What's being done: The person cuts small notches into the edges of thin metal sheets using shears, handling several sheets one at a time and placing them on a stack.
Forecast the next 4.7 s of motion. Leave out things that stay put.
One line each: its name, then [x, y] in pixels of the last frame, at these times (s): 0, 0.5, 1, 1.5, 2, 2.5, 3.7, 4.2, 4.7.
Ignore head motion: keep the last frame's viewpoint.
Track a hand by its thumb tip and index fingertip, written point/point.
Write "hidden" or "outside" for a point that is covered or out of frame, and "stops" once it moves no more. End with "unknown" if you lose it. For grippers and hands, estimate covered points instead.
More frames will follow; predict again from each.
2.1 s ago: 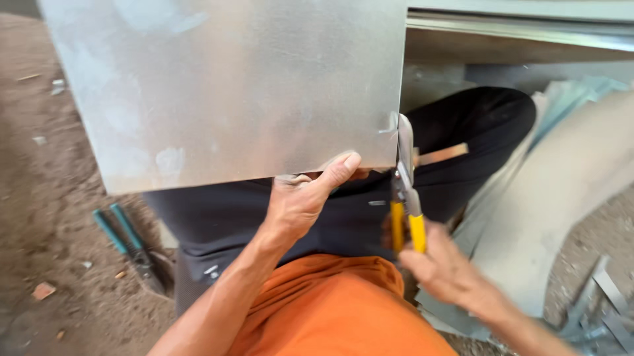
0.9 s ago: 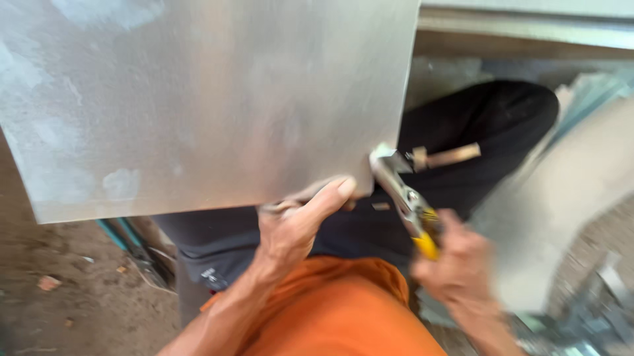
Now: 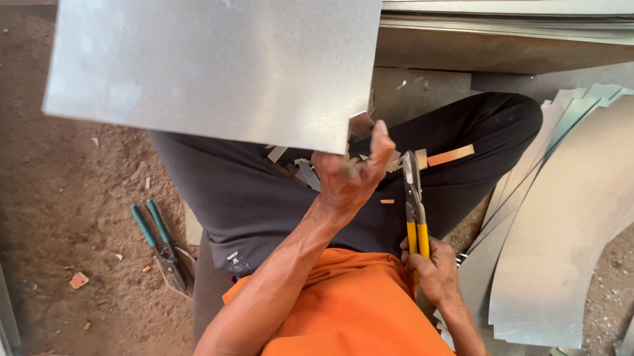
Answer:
large thin metal sheet: [218, 67] [206, 59] [211, 59] [205, 52] [281, 81] [321, 78] [246, 78] [234, 74] [249, 80]
yellow-handled metal shears: [415, 210] [416, 209] [417, 208] [418, 207] [407, 212] [421, 206] [395, 244] [341, 202] [358, 207]
left hand: [384, 128]/[375, 124] [361, 127]/[340, 121] [368, 127]/[356, 123] [347, 132]/[339, 119] [368, 156]/[369, 149] [420, 166]/[418, 155] [300, 149]/[298, 152] [241, 184]/[228, 142] [261, 188]/[263, 159]
right hand: [414, 258]/[404, 250] [415, 257]/[403, 250] [415, 258]/[402, 252] [416, 259]/[402, 251] [390, 263]/[379, 247] [399, 256]/[393, 242] [407, 290]/[393, 269] [377, 255]/[342, 215] [386, 246]/[382, 235]

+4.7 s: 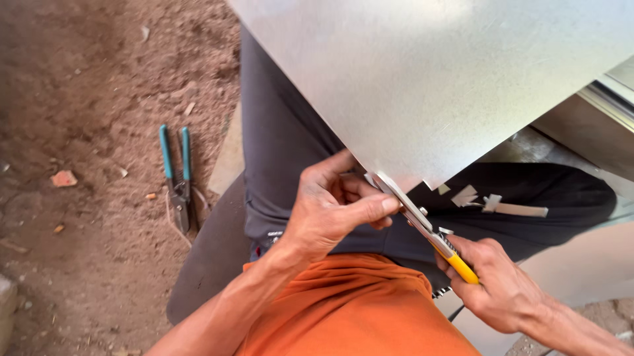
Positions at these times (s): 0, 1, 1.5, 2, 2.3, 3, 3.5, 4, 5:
large thin metal sheet: [421, 69] [453, 94] [455, 88] [460, 90] [484, 90] [573, 116] [568, 116] outside outside
yellow-handled metal shears: [428, 229] [422, 260] [431, 262] [436, 267] [433, 275] [416, 234] [411, 220] [404, 245] [398, 180]
left hand: [391, 199]/[389, 162] [506, 222]/[482, 225] [496, 226]/[479, 230] [493, 236]/[482, 240] [404, 161]/[396, 133] [401, 176]/[395, 166] [401, 175]/[361, 167] [520, 140]/[505, 169] [316, 118]/[310, 95]
right hand: [452, 280]/[447, 266] [418, 308]/[420, 292] [421, 323]/[426, 304] [424, 325]/[429, 307] [424, 308]/[428, 297] [429, 300]/[417, 270] [419, 269]/[420, 267] [408, 289]/[406, 283] [432, 244]/[393, 205]

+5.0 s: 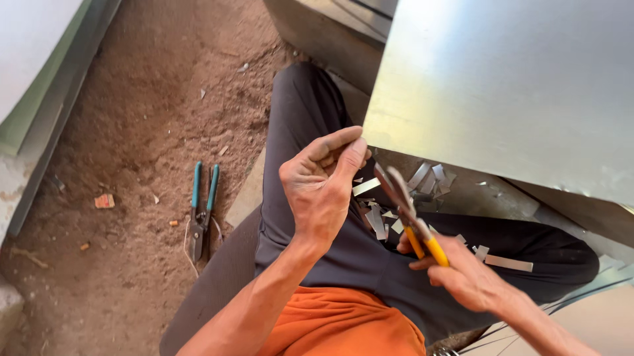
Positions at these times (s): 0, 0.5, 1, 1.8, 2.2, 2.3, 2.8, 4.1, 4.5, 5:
large thin metal sheet: [515, 87] [472, 88] [542, 100] [560, 171] [545, 202] [547, 211] [535, 211] [442, 133] [442, 137] [464, 162]
yellow-handled metal shears: [409, 216] [407, 200] [439, 258] [456, 312] [444, 297] [448, 295] [458, 300] [491, 291] [499, 296] [417, 335]
left hand: [357, 143]/[355, 129] [359, 155]/[321, 152] [406, 35]/[409, 36] [478, 194]/[469, 209] [461, 235]/[461, 227] [470, 240]/[472, 231] [475, 238]/[475, 228] [529, 252]/[522, 244] [539, 256]/[532, 249] [484, 211]/[469, 210]
right hand: [435, 273]/[403, 237] [443, 236]/[422, 222] [450, 298]/[449, 293] [440, 349]/[435, 347] [426, 342]/[413, 316] [426, 337]/[418, 314] [443, 342]/[438, 320] [463, 319]/[458, 301] [468, 322]/[460, 313] outside

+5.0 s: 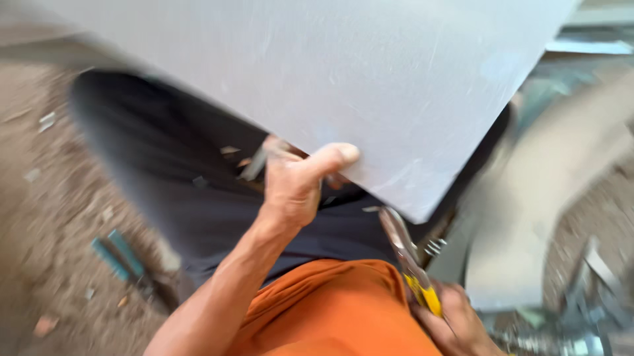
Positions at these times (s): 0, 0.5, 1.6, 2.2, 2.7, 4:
large thin metal sheet: [347, 79] [371, 60] [358, 90] [360, 70] [360, 70] [288, 51]
yellow-handled metal shears: [411, 265] [398, 234] [388, 246] [384, 232] [384, 251] [434, 205]
small metal offcut strip: hidden hidden [313, 202] [303, 205] [326, 192] hidden
left hand: [359, 144]/[351, 148] [292, 183]/[297, 184] [303, 206]/[304, 207] [295, 209]/[288, 208] [315, 210]/[318, 187] [452, 151]/[449, 141]
right hand: [424, 302]/[417, 286] [426, 300]/[398, 249] [399, 284]/[411, 282] [408, 277]/[409, 271] [395, 296]/[396, 280] [408, 245]/[400, 211]

